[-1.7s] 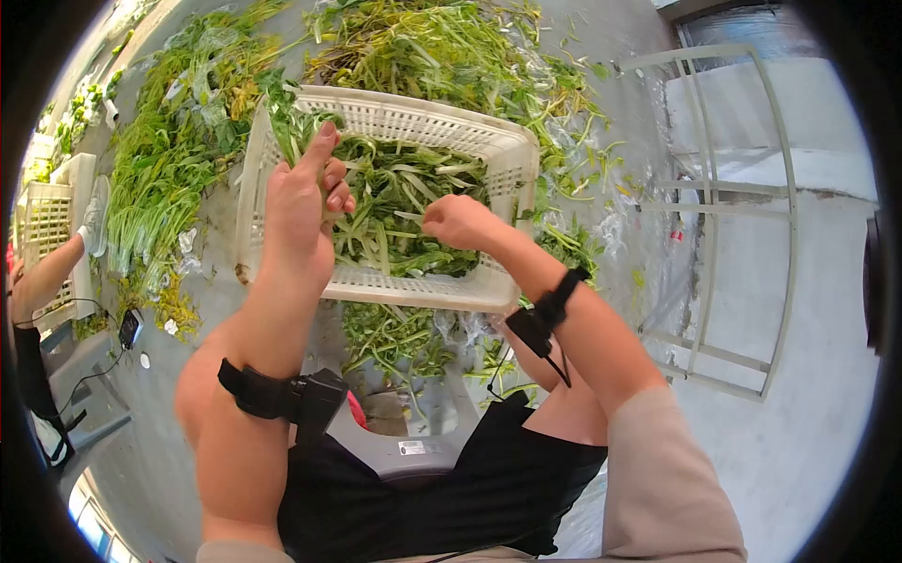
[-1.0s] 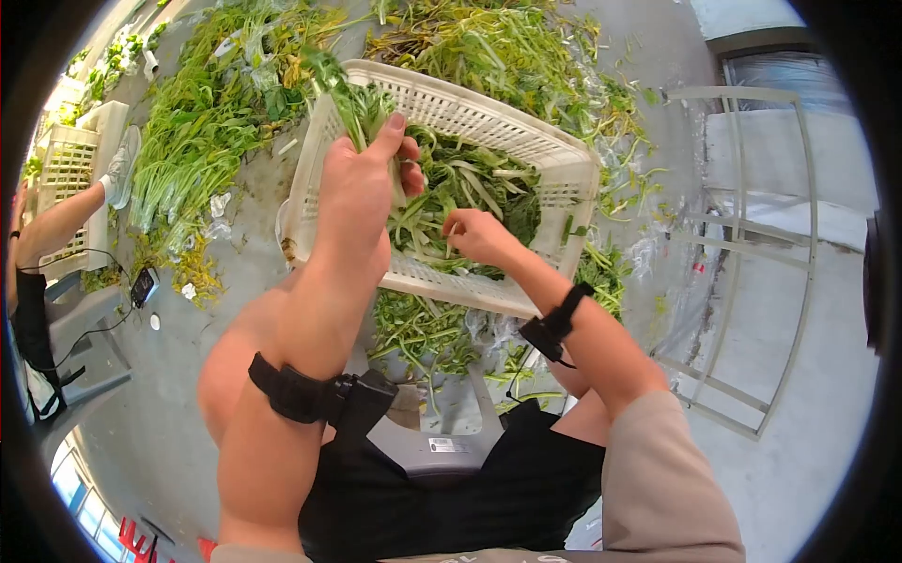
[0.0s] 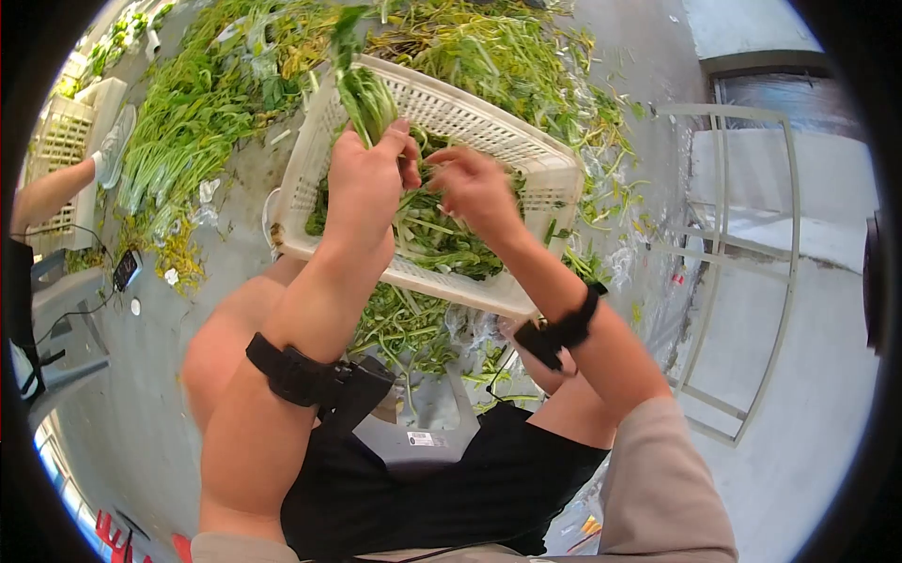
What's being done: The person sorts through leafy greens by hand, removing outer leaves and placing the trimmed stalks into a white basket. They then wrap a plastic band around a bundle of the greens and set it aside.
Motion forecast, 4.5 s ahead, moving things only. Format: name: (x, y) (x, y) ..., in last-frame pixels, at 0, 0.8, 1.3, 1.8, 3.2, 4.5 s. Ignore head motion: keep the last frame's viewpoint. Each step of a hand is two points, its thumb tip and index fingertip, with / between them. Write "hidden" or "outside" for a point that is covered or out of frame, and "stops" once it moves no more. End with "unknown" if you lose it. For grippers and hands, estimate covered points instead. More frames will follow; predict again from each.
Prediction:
bundle of leafy greens: (366, 106) (384, 116) (488, 135) (390, 66) (459, 142) (438, 116)
white-stemmed leafy stalk: hidden (480, 193) (515, 154) hidden hidden hidden
left hand: (408, 121)/(411, 135) (421, 134)/(414, 141) (521, 155)/(516, 171) (424, 72)/(418, 89) (490, 155)/(485, 183) (475, 139)/(465, 139)
right hand: (443, 172)/(429, 163) (500, 217)/(500, 191) (537, 186)/(517, 177) (508, 156)/(502, 159) (569, 183)/(560, 164) (485, 211)/(483, 206)

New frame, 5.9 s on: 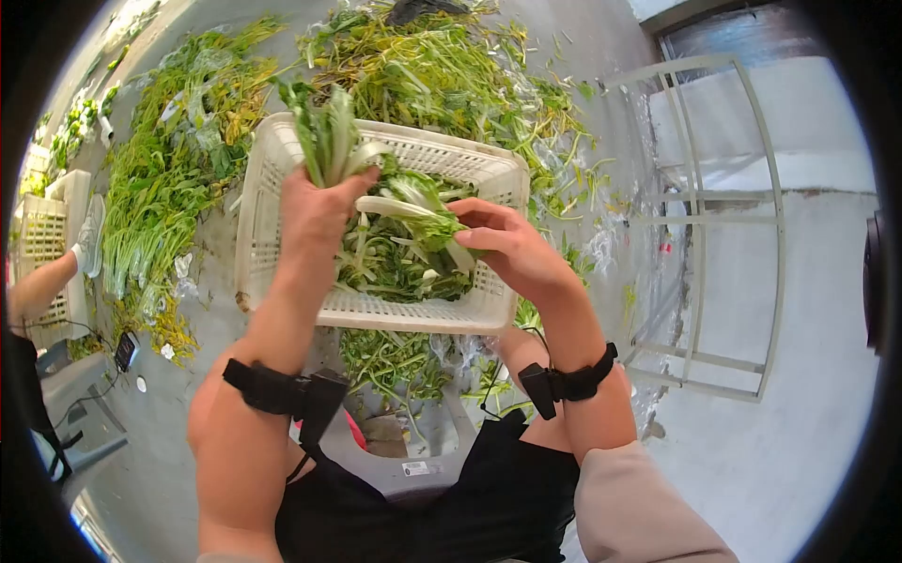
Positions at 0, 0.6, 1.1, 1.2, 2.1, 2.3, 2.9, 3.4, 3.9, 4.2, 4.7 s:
bundle of leafy greens: (327, 141) (458, 171) (430, 162) (415, 152) (379, 198) (384, 183) (403, 182) (387, 177) (374, 168) (370, 163) (378, 171)
handful of bok choy leaves: (416, 208) (473, 240) (484, 224) (486, 224) (479, 207) (476, 195) (450, 207) (435, 203) (468, 249) (495, 236) (451, 203)
left hand: (376, 174)/(358, 167) (416, 223)/(444, 178) (435, 235)/(445, 187) (434, 218)/(436, 177) (407, 203)/(401, 206) (407, 193)/(406, 199) (435, 194)/(430, 197) (418, 191)/(416, 189) (409, 182)/(405, 176) (406, 176)/(399, 172) (407, 177)/(406, 179)
right hand: (460, 235)/(446, 211) (486, 246)/(470, 218) (513, 185)/(455, 192) (513, 184)/(466, 185) (495, 196)/(481, 189) (482, 202)/(483, 197) (455, 217)/(457, 203) (438, 227)/(441, 223) (479, 204)/(471, 210) (511, 203)/(493, 206) (440, 220)/(435, 221)

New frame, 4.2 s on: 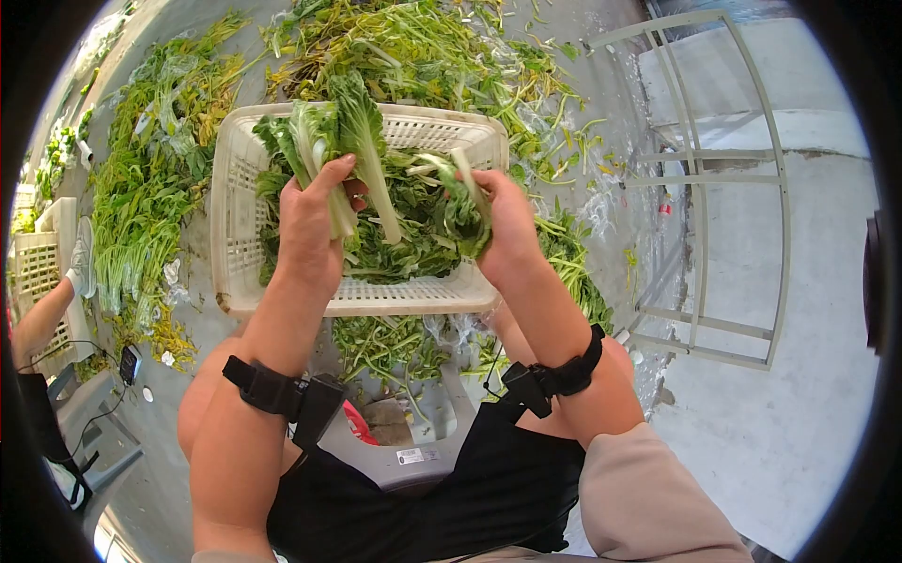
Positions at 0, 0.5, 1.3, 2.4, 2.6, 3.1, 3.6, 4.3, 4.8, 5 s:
bundle of leafy greens: (313, 148) (326, 155) (324, 148) (337, 152) (375, 159) (375, 160) (354, 156) (352, 150) (390, 174) (387, 165)
handful of bok choy leaves: (465, 208) (407, 178) (412, 230) (423, 206) (431, 200) (419, 242) (415, 229) (447, 194) (459, 156) hidden
left hand: (352, 156)/(347, 152) (355, 157)/(358, 158) (363, 162)/(353, 167) (373, 168)/(367, 162) (408, 190)/(400, 181) (394, 158)/(394, 172) (396, 171)/(389, 178) (405, 174)/(372, 157) (417, 216)/(407, 194) (404, 196)/(397, 191)
right hand: (480, 171)/(461, 176) (394, 198)/(393, 200) (398, 202)/(385, 208) (413, 178)/(408, 193) (429, 170)/(419, 181) (398, 204)/(393, 202) (410, 195)/(405, 191) (476, 171)/(449, 163) (507, 137)/(460, 141) (518, 135)/(475, 134)

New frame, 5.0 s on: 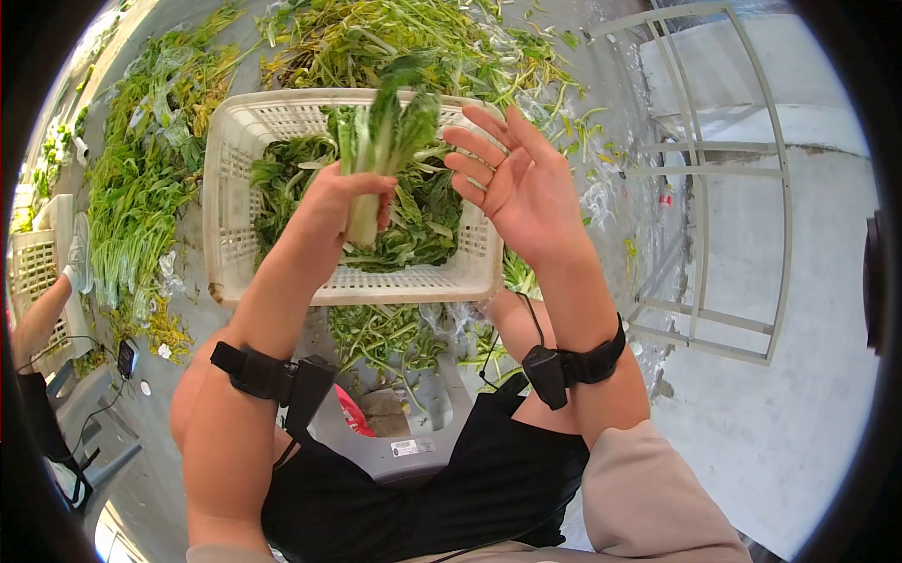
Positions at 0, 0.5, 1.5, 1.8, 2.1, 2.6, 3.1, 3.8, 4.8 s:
bundle of leafy greens: (376, 148) (306, 131) (235, 146) (235, 139) (236, 139) (236, 141) (243, 129) (337, 127) (337, 126)
handful of pale green stalks: hidden hidden hidden hidden hidden (376, 194) (376, 165) (408, 186) (451, 177)
left hand: (394, 179)/(387, 174) (337, 138)/(335, 146) (266, 141)/(267, 147) (269, 134)/(268, 142) (271, 136)/(267, 148) (273, 135)/(271, 146) (286, 127)/(282, 138) (372, 154)/(365, 154) (376, 164)/(366, 152)
right hand: (512, 116)/(468, 115) (413, 214)/(413, 207) (364, 216)/(355, 196) (366, 213)/(361, 205) (418, 191)/(421, 168) (388, 210)/(388, 190) (394, 159)/(399, 163) (415, 178)/(401, 170) (450, 166)/(441, 154)

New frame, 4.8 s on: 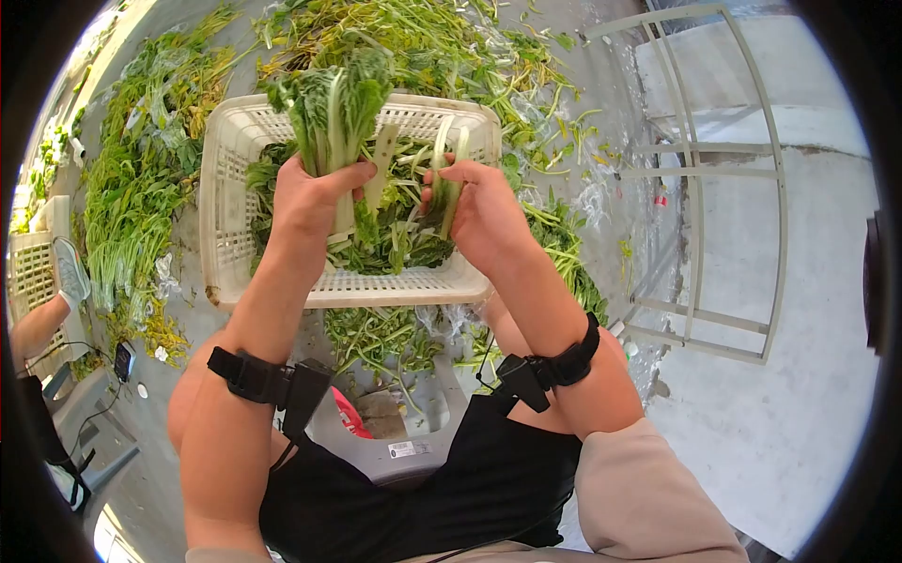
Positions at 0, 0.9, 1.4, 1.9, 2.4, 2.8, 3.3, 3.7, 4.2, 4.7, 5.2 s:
bundle of leafy greens: (334, 129) (367, 171) (342, 151) (299, 137) (395, 167) (408, 179) (360, 156) (355, 158) (358, 158) (377, 175) (373, 179)
handful of pale green stalks: (447, 180) (438, 141) (393, 165) (431, 175) (428, 201) (437, 189) (507, 99) (406, 159) (407, 165) (405, 145) (369, 172)
left hand: (373, 168)/(363, 156) (361, 149)/(386, 179) (347, 151)/(369, 166) (331, 145)/(332, 150) (400, 194)/(400, 193) (428, 203)/(417, 215) (376, 157)/(377, 176) (363, 152)/(375, 166) (380, 158)/(378, 169) (357, 147)/(400, 162) (353, 142)/(395, 151)
right hand: (446, 170)/(437, 157) (397, 173)/(408, 152) (371, 214)/(373, 197) (419, 166)/(406, 165) (447, 236)/(441, 212) (450, 206)/(452, 180) (493, 112)/(485, 101) (432, 184)/(426, 161) (438, 188)/(420, 185) (419, 197)/(406, 194) (388, 193)/(382, 153)

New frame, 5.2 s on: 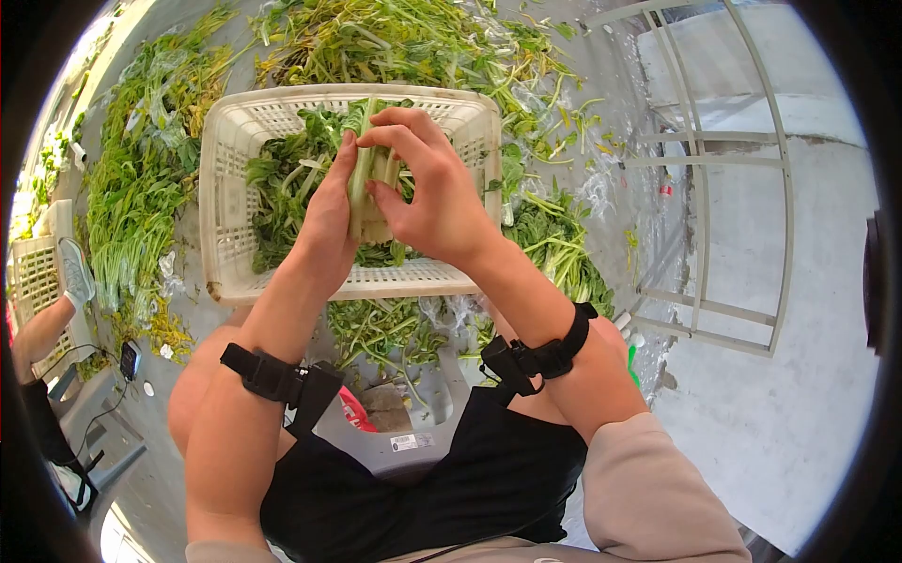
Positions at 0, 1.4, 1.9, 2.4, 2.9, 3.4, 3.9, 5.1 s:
bundle of leafy greens: (366, 169) (273, 142) (287, 141) (318, 141) (346, 140) (347, 149) (314, 142) (257, 141)
broad white-stemmed leaf: hidden hidden (430, 173) (430, 143) (418, 148) (358, 140) hidden hidden
left hand: (345, 133)/(389, 141) (297, 133)/(302, 148) (318, 141)/(319, 152) (344, 144)/(340, 156) (369, 139)/(370, 149) (315, 126)/(371, 132) (339, 142)/(338, 151) (281, 136)/(285, 148)
right hand: (382, 182)/(373, 142) (423, 225)/(426, 217) (429, 194)/(428, 187) (434, 151)/(428, 156) (427, 131)/(426, 123) (365, 160)/(372, 143) (394, 153)/(393, 153) (423, 192)/(426, 193)

